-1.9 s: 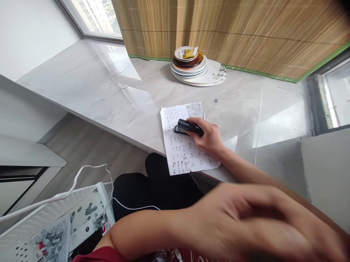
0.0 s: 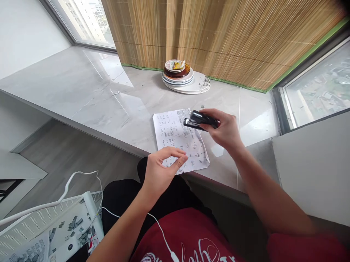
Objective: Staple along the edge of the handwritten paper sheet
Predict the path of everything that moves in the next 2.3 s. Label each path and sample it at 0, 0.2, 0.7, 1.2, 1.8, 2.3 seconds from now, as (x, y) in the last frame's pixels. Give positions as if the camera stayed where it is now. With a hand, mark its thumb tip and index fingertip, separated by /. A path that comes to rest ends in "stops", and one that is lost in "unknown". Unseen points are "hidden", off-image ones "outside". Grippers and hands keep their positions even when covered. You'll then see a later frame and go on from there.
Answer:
black stapler with orange button: (201, 121) (225, 128) (213, 131) (211, 131) stops
left hand: (188, 157)/(190, 159) (185, 151)/(189, 143) (190, 156)/(201, 139) (189, 153)/(202, 141) stops
right hand: (201, 124)/(199, 113) (223, 129)/(222, 118) (212, 132)/(206, 124) (213, 131)/(203, 124) (212, 132)/(199, 126) (213, 133)/(198, 126)

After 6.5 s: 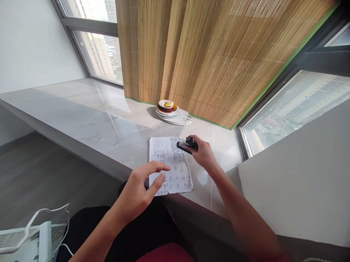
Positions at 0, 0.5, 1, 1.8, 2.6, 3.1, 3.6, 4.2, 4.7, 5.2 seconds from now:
black stapler with orange button: (188, 145) (179, 153) (166, 160) (164, 159) (164, 157) (164, 158) (165, 160) (165, 160) stops
left hand: (164, 174)/(169, 171) (160, 160)/(171, 156) (148, 154)/(159, 150) (137, 139)/(143, 142) (146, 155)/(151, 151) (149, 156)/(154, 153) (154, 157)/(147, 154) (167, 160)/(162, 160) (138, 135)/(141, 133) (142, 133)/(145, 133)
right hand: (189, 148)/(185, 141) (180, 155)/(177, 146) (176, 153)/(169, 151) (169, 162)/(164, 157) (170, 166)/(161, 166) (171, 166)/(162, 165) (165, 162)/(165, 156) (172, 159)/(167, 156) (190, 146)/(189, 147) (192, 143)/(189, 140)

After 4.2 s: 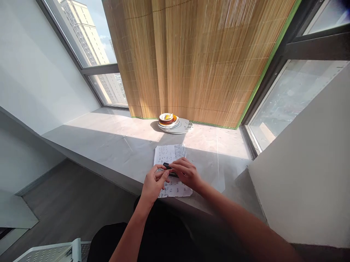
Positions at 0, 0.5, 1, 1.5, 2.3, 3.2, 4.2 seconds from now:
black stapler with orange button: (171, 170) (174, 171) (174, 171) (174, 170) (175, 169) (174, 168) (199, 156)
left hand: (169, 170)/(166, 171) (145, 149)/(148, 148) (149, 147)/(152, 147) (147, 158)/(149, 157) (162, 171)/(163, 168) (169, 178)/(163, 160) (179, 171)/(178, 160)
right hand: (175, 168)/(169, 166) (194, 153)/(193, 154) (195, 150)/(192, 147) (177, 175)/(172, 161) (176, 172)/(172, 167) (175, 171)/(172, 166) (195, 158)/(190, 152)

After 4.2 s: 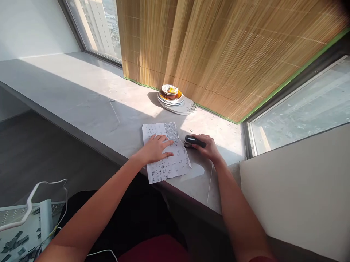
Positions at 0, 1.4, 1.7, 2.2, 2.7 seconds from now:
black stapler with orange button: (195, 142) (188, 142) (187, 142) (185, 139) (189, 140)
left hand: (173, 153)/(174, 142) (176, 162)/(184, 147) stops
right hand: (193, 144)/(190, 136) (189, 141)/(179, 137) (189, 142)/(177, 137) (187, 142)/(179, 135) (189, 142)/(182, 134)

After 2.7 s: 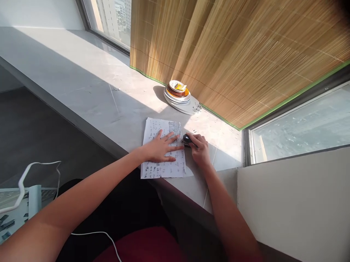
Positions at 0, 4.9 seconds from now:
black stapler with orange button: (190, 140) (155, 154)
left hand: (175, 160)/(185, 147) outside
right hand: (191, 143)/(185, 134) (169, 118)/(164, 113)

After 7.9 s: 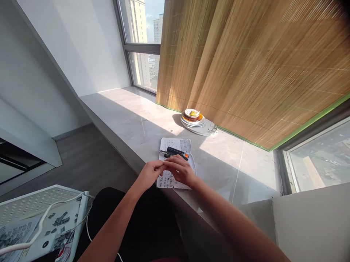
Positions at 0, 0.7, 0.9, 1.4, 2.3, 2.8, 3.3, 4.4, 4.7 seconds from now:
left hand: (169, 164)/(167, 173) (166, 131)/(169, 132) (170, 132)/(177, 131) (158, 133)/(162, 132) (167, 151)/(167, 149) (167, 153)/(166, 151) (167, 153)/(167, 151) (168, 151)/(171, 150) (169, 151)/(173, 147)
right hand: (167, 170)/(160, 166) (201, 145)/(202, 145) (202, 145)/(201, 143) (196, 142)/(194, 142) (178, 158)/(175, 151) (178, 158)/(175, 151) (178, 158)/(175, 151) (180, 156)/(180, 153) (181, 155)/(181, 152)

